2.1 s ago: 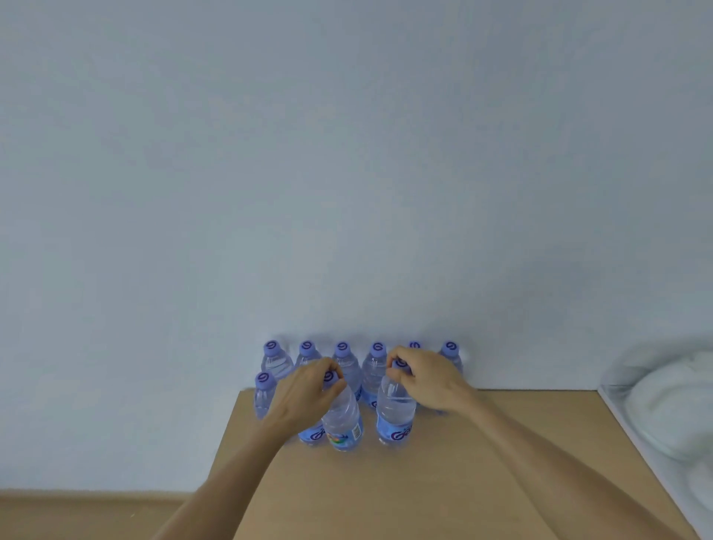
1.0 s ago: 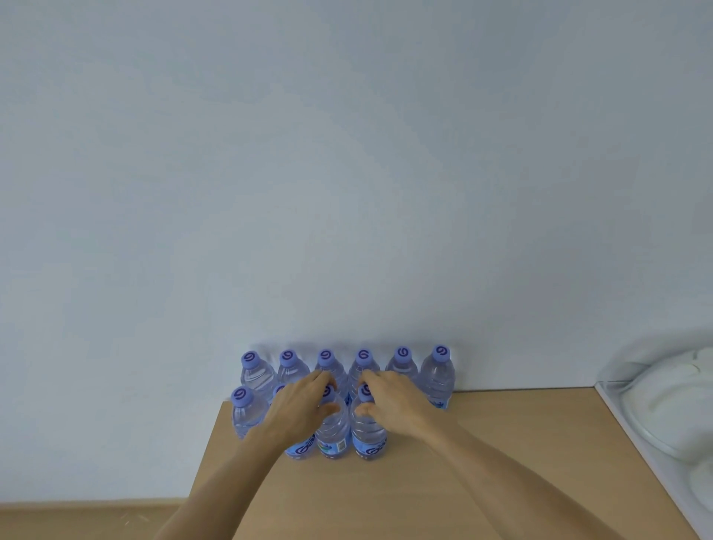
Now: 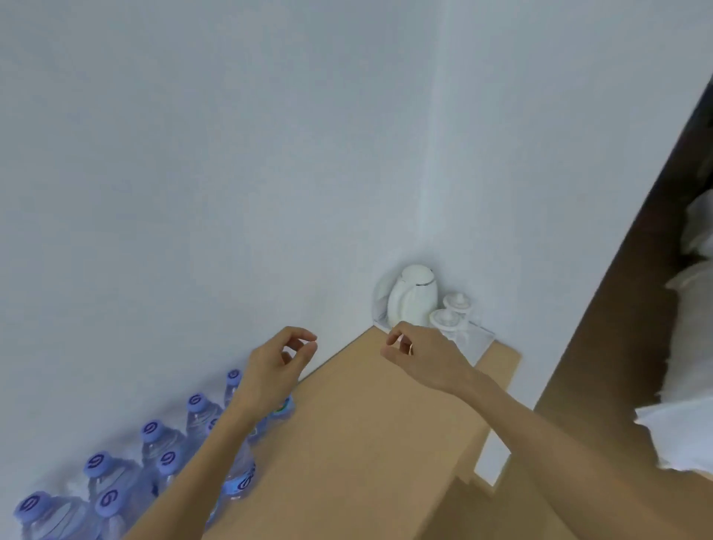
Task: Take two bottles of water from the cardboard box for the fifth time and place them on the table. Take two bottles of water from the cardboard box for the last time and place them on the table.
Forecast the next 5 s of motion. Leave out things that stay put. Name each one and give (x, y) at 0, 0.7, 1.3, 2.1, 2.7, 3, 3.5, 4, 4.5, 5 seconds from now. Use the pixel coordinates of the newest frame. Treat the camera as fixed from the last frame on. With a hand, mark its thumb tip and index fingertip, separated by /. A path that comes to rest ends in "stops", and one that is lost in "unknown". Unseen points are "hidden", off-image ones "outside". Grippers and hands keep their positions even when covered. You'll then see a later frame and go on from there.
left hand: (312, 345)/(316, 344) outside outside outside outside outside outside outside outside outside
right hand: (383, 350)/(389, 349) outside outside outside outside outside outside outside outside outside

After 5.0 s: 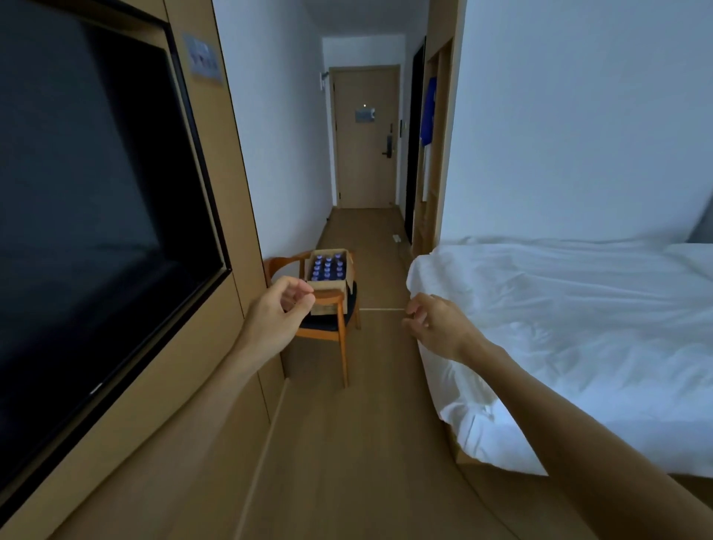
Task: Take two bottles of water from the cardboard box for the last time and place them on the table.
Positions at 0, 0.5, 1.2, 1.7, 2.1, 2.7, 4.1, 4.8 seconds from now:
clear water bottle with blue cap: hidden hidden hidden hidden hidden hidden (323, 237) (332, 210)
clear water bottle with blue cap: hidden hidden hidden hidden hidden hidden (334, 248) (329, 212)
left hand: (311, 296)/(312, 294) (332, 230)/(333, 229) (338, 199)/(337, 200) (345, 207)/(345, 206) (340, 209)/(339, 209) (324, 232)/(325, 233) (321, 236)/(319, 237) (322, 202)/(323, 206)
right hand: (405, 319)/(408, 314) (389, 249)/(392, 247) (370, 216)/(371, 213) (369, 212)/(370, 212) (362, 212)/(362, 214) (341, 232)/(341, 234) (331, 249)/(331, 246) (318, 206)/(320, 204)

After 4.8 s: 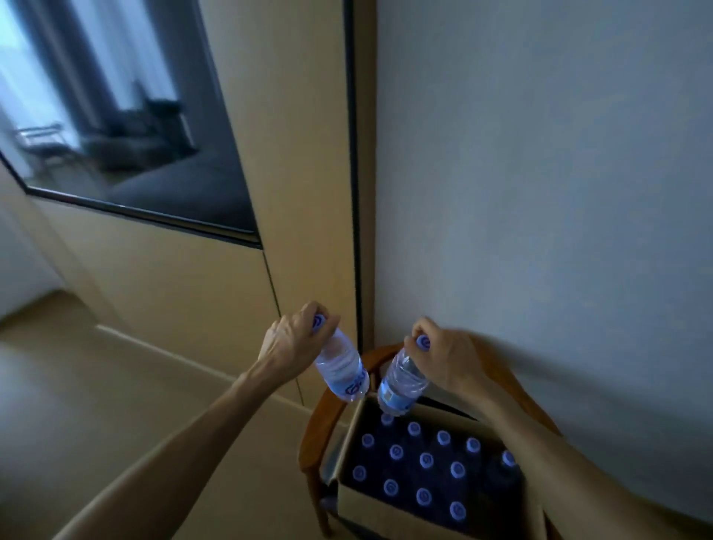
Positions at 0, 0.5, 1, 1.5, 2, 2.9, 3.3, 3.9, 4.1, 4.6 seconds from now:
clear water bottle with blue cap: (340, 362) (9, 311) outside outside outside outside outside outside outside outside
clear water bottle with blue cap: (404, 379) (134, 286) outside outside outside outside outside outside outside outside
left hand: (336, 317)/(325, 324) outside outside outside outside outside outside outside outside outside
right hand: (408, 336)/(420, 341) (131, 226)/(146, 233) outside outside outside outside outside outside outside outside

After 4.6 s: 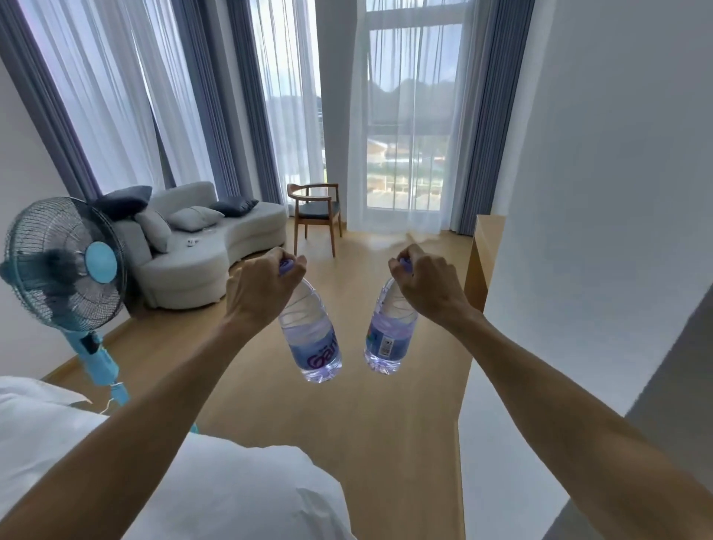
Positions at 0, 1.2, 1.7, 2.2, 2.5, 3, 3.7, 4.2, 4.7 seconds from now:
clear water bottle with blue cap: (309, 327) (372, 201) (395, 194) (443, 184) (479, 188) (522, 206) (546, 228) stops
clear water bottle with blue cap: (391, 323) (411, 196) (430, 191) (467, 183) (498, 188) (535, 204) (548, 216) stops
left hand: (300, 255)/(290, 270) (372, 166)/(367, 173) (396, 164)/(393, 168) (445, 157)/(441, 162) (481, 162)/(478, 165) (528, 180)/(519, 178) (552, 203)/(554, 205) (551, 207)/(554, 209) (550, 205)/(559, 205)
right hand: (392, 259)/(398, 261) (414, 168)/(417, 173) (434, 170)/(436, 174) (476, 165)/(477, 169) (510, 173)/(510, 178) (550, 192)/(549, 196) (558, 209)/(562, 209) (553, 212)/(559, 213) (552, 211)/(557, 212)

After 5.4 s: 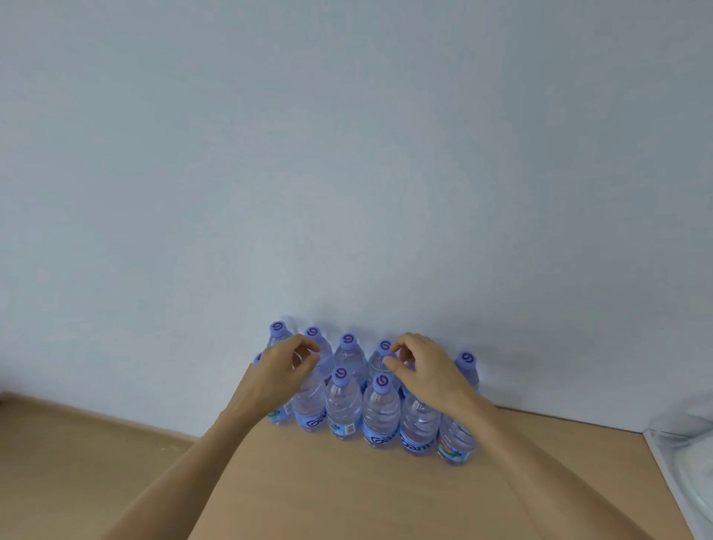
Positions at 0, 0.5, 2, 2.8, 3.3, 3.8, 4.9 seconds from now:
left hand: (314, 355)/(319, 353) (274, 336)/(264, 321) (342, 349)/(342, 331) (346, 345)/(347, 330) (347, 345)/(350, 328) (385, 350)/(384, 334) (385, 353)/(383, 337)
right hand: (387, 358)/(392, 353) (309, 335)/(322, 322) (380, 356)/(379, 336) (374, 354)/(382, 337) (379, 361)/(391, 340) (417, 359)/(420, 342) (417, 358)/(417, 342)

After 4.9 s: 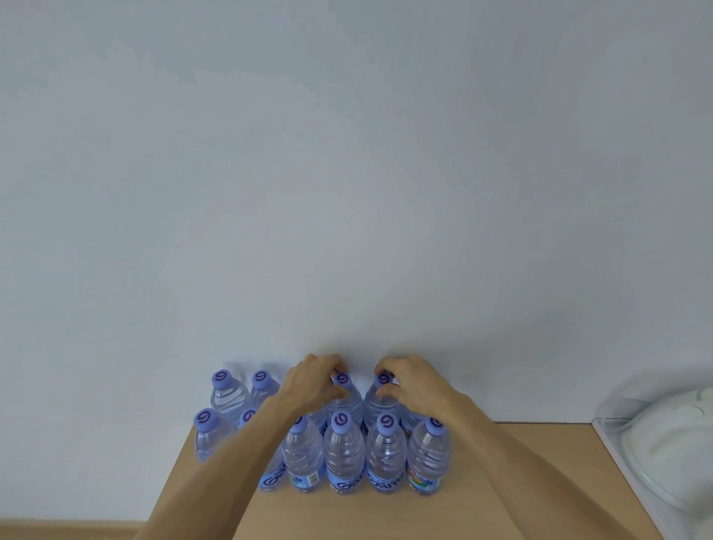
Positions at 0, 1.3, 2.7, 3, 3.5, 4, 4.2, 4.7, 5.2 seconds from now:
clear water bottle with blue cap: (215, 438) (215, 438) (202, 454) stops
clear water bottle with blue cap: (267, 462) (267, 462) (252, 451) stops
left hand: (345, 389)/(341, 371) (390, 390)/(389, 364) (211, 429)/(205, 413) (208, 432)/(202, 416) (211, 435)/(197, 420) stops
right hand: (378, 389)/(377, 371) (420, 391)/(419, 363) (245, 434)/(239, 409) (246, 432)/(237, 412) (248, 431)/(240, 412) (243, 435)/(245, 414) (229, 440)/(257, 407) (233, 441)/(246, 411) (236, 437)/(249, 409)

